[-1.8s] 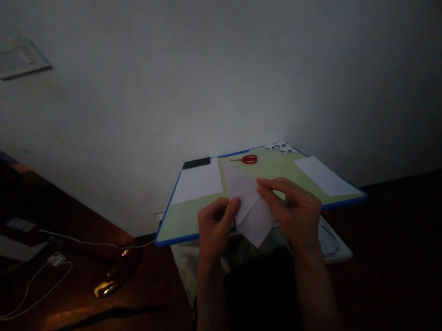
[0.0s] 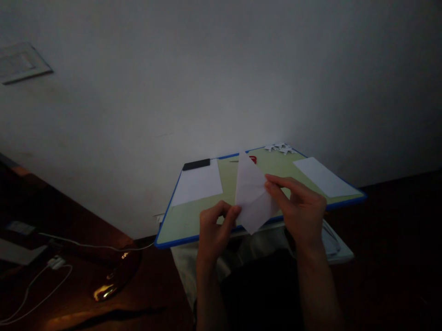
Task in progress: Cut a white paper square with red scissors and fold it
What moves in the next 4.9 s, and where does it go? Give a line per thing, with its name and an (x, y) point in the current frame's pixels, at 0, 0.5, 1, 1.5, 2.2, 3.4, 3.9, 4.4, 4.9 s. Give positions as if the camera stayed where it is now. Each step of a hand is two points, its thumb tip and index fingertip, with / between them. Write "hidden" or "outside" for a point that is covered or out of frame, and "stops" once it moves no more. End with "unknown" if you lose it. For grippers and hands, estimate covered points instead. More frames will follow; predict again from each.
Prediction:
folded white paper: (253, 196) (243, 204) (243, 205) (240, 217) (236, 221) (236, 224) (235, 227) (231, 229) (237, 223)
left hand: (238, 205)/(233, 225) (226, 193)/(224, 216) (225, 194)/(224, 200) (221, 193)/(221, 209) (203, 195)/(212, 211) (203, 195)/(207, 198) (197, 202)/(199, 207) (191, 198)/(193, 199) (204, 197)/(213, 201)
right hand: (268, 185)/(266, 179) (255, 191)/(249, 187) (253, 192)/(247, 189) (246, 198)/(239, 198) (244, 205)/(237, 204) (242, 208)/(235, 205) (239, 212)/(232, 210) (236, 215)/(228, 213) (243, 210)/(235, 209)

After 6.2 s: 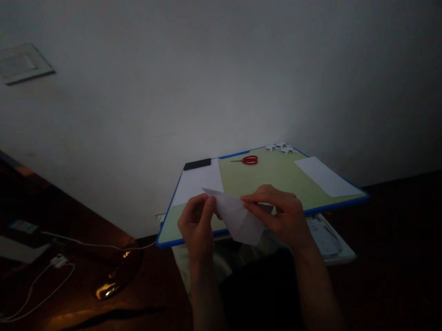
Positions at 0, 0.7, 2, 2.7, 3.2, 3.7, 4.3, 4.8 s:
folded white paper: (240, 217) (241, 212) (240, 205) (242, 201) (246, 195) (246, 196) (236, 196) (241, 194)
left hand: (213, 198)/(212, 199) (221, 198)/(222, 204) (226, 196)/(224, 208) (224, 198)/(228, 216) (231, 199)/(233, 211) (239, 204)/(235, 207) (214, 196)/(221, 186) (229, 200)/(226, 187)
right hand: (246, 203)/(241, 202) (247, 198)/(243, 196) (250, 193)/(245, 189) (256, 189)/(253, 185) (260, 186)/(259, 180) (258, 186)/(258, 180) (252, 194)/(251, 181) (248, 197)/(246, 174)

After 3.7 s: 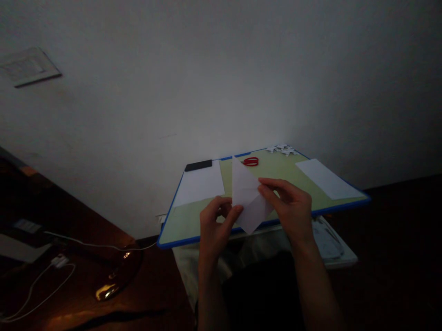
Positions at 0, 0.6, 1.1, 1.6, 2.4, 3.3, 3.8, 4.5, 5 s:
folded white paper: (248, 198) (237, 197) (243, 196) (240, 196) (233, 203) (238, 206) (240, 208) (237, 209) (241, 208)
left hand: (240, 205)/(236, 208) (216, 197)/(222, 188) (231, 202)/(228, 188) (230, 202)/(232, 200) (223, 192)/(227, 193) (233, 200)/(224, 188) (229, 200)/(228, 184) (234, 202)/(229, 197) (233, 200)/(224, 193)
right hand: (260, 188)/(259, 182) (253, 195)/(252, 183) (250, 198)/(248, 175) (247, 195)/(252, 168) (241, 202)/(239, 203) (243, 203)/(234, 193) (244, 199)/(236, 190) (246, 201)/(241, 195) (247, 195)/(238, 187)

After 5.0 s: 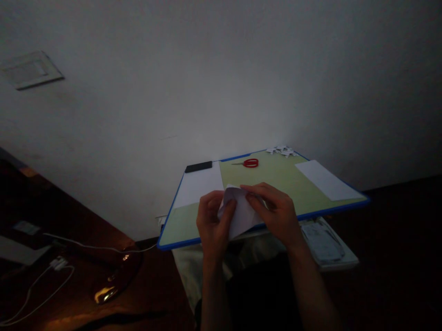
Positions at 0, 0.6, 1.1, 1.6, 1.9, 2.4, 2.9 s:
left hand: (233, 202)/(224, 195) (238, 206)/(235, 197) (225, 201)/(234, 198) (239, 206)/(239, 200) (241, 211)/(241, 208) (240, 212)/(241, 211) (240, 210)/(240, 207)
right hand: (247, 197)/(238, 189) (250, 201)/(238, 188) (250, 203)/(236, 192) (244, 203)/(240, 196) (244, 206)/(242, 205) (245, 212)/(244, 211) (248, 207)/(245, 206)

